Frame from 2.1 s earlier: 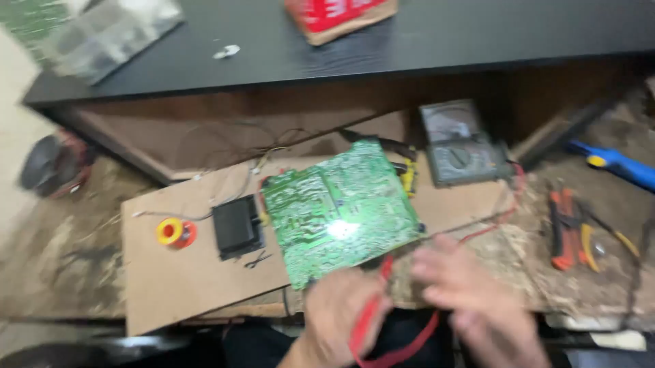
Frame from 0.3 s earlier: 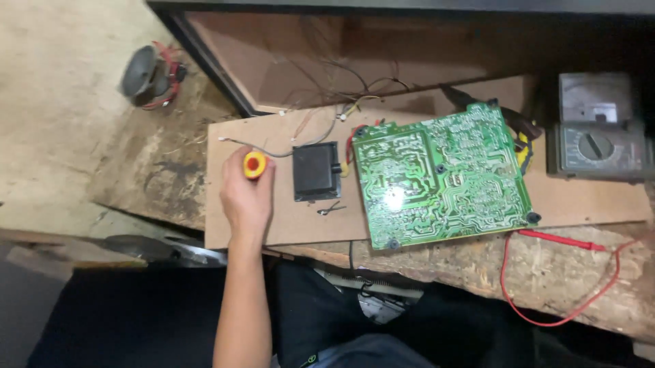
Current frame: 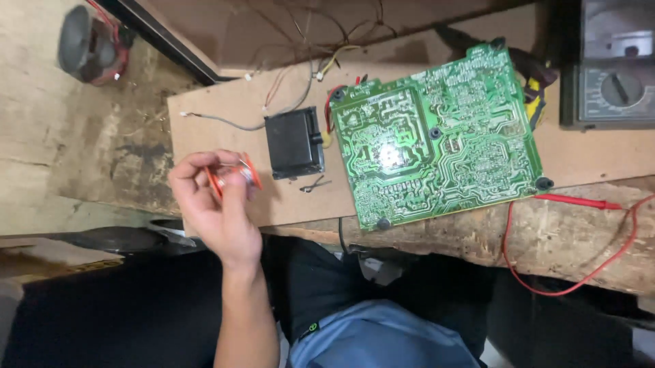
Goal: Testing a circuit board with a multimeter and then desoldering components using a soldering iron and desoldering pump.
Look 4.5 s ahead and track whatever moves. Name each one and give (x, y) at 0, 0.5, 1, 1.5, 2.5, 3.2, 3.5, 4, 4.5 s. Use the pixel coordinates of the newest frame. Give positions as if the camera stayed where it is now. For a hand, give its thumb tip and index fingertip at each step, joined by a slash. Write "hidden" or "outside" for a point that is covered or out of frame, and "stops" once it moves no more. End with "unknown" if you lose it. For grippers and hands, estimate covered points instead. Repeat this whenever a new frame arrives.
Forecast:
orange and yellow solder spool: (233, 177) (457, 269) (454, 256) (396, 196) (389, 197) (388, 201) (393, 201) (402, 203) (404, 203)
orange-handled soldering iron: hidden (585, 257) (574, 235) (616, 293) (562, 297) (554, 291) stops
left hand: (236, 169)/(207, 159) (495, 289)/(487, 270) (483, 287)/(466, 243) (419, 187)/(391, 168) (411, 187)/(386, 173) (412, 193)/(385, 174) (417, 194)/(391, 174) (409, 195)/(403, 175) (410, 194)/(403, 176)

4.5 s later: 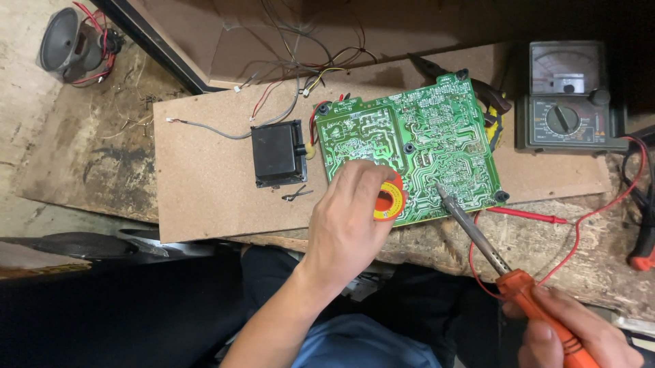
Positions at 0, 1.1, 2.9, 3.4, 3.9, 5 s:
orange and yellow solder spool: (387, 198) (396, 197) (215, 166) stops
orange-handled soldering iron: (515, 284) (515, 287) hidden hidden (634, 300) (540, 277)
blue and yellow desoldering pump: hidden hidden hidden (544, 299) (461, 349) (337, 305)
left hand: (391, 195)/(386, 175) (394, 194)/(394, 173) (446, 307)/(438, 286) (575, 347)/(549, 314) (447, 360)/(453, 330) (361, 311)/(351, 289)

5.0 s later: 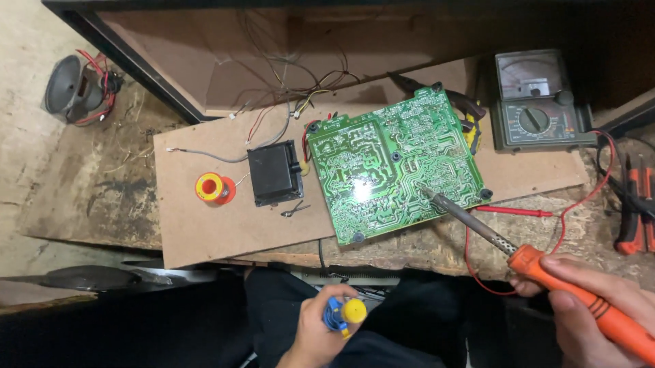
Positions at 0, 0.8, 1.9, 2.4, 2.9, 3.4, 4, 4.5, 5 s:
orange-handled soldering iron: (527, 262) (525, 260) (492, 283) (490, 280) (494, 278) (494, 276) (626, 283) (515, 283) (523, 281)
blue and yellow desoldering pump: (342, 314) (350, 313) (298, 127) (309, 120) (326, 118) (351, 119) (468, 348) (406, 324) (277, 191)
left hand: (367, 318)/(355, 296) (376, 323)/(364, 291) (282, 160)/(314, 95) (298, 156)/(323, 92) (317, 151)/(336, 89) (354, 143)/(367, 104) (466, 365)/(463, 330) (481, 329)/(485, 305) (281, 269)/(321, 180)
right hand: (555, 288)/(546, 255) (553, 285)/(542, 255) (499, 315)/(501, 287) (499, 312)/(499, 283) (505, 304)/(505, 276) (511, 303)/(508, 278) (620, 315)/(617, 290) (534, 326)/(503, 298) (562, 319)/(546, 276)

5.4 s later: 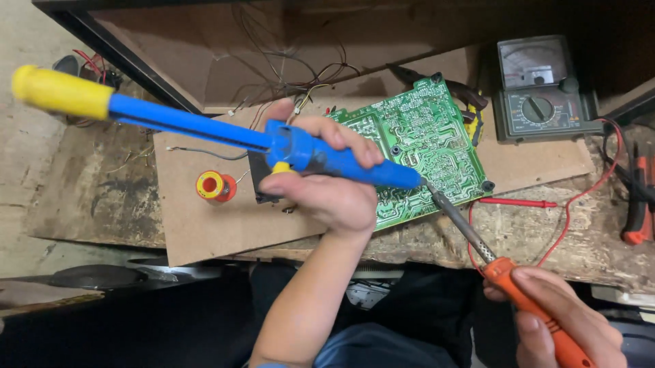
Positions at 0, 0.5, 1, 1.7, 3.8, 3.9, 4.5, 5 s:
orange-handled soldering iron: (499, 271) (489, 272) (495, 272) (498, 270) (578, 281) (538, 284) (500, 272) (503, 270)
blue and yellow desoldering pump: (278, 144) (297, 132) (293, 135) (304, 136) (438, 272) (324, 166) (303, 121) (305, 124)
left hand: (265, 192)/(296, 109) (288, 170)/(315, 101) (284, 172)/(309, 102) (297, 174)/(321, 106) (432, 323)/(437, 254) (350, 243)/(375, 170) (287, 165)/(320, 91) (289, 162)/(321, 95)
right hand: (526, 303)/(519, 272) (508, 305)/(501, 277) (514, 307)/(510, 271) (524, 305)/(521, 269) (608, 286)/(610, 309) (576, 325)/(542, 282) (518, 307)/(505, 273) (528, 310)/(512, 270)

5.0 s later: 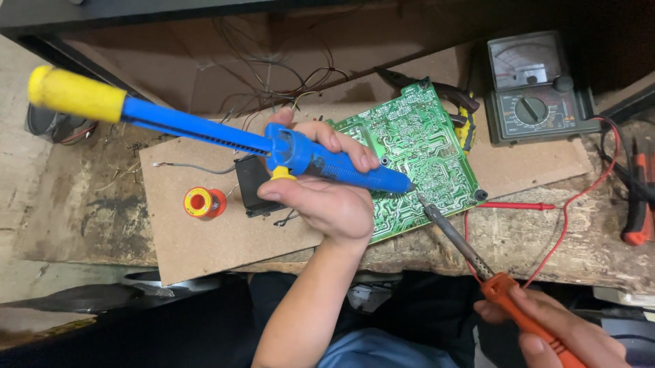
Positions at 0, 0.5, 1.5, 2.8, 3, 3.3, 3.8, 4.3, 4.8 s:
orange-handled soldering iron: (497, 286) (486, 292) (492, 288) (579, 313) outside (597, 313) (637, 271) (492, 284) (508, 289)
blue and yellow desoldering pump: (280, 149) (277, 152) (280, 162) (463, 286) outside (496, 263) (443, 354) (437, 348) (202, 215)
left hand: (263, 194)/(297, 115) (261, 197)/(299, 121) (264, 210)/(298, 127) (481, 365)/(460, 267) (414, 333)/(402, 252) (506, 346)/(488, 252) outside/(436, 344) (454, 344)/(458, 315) (185, 261)/(246, 174)
right hand: (524, 330)/(507, 286) (506, 339)/(498, 287) (515, 332)/(503, 285) (557, 351)/(523, 312) outside (599, 314)/(533, 305) (635, 297)/(616, 281) (518, 314)/(480, 288) (537, 319)/(529, 279)

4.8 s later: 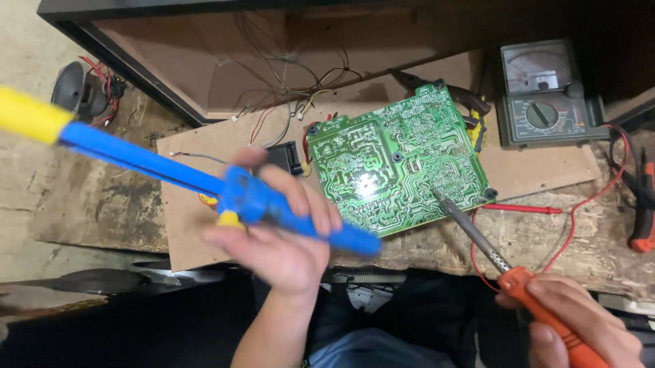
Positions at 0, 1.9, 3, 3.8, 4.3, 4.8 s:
red multimeter probe: (523, 209) (523, 209) (523, 209) (523, 209) (526, 258) (332, 283)
orange-handled soldering iron: (515, 281) (589, 279) outside outside outside hidden
blue and yellow desoldering pump: (235, 192) (283, 224) outside outside outside hidden
left hand: (215, 236)/(271, 161) (256, 293)/(296, 188) (424, 318)/(419, 310) (510, 259)/(550, 231) (523, 263)/(521, 259) (326, 286)/(333, 269)
right hand: (542, 313)/(535, 276) (577, 307)/(532, 269) outside outside outside unknown

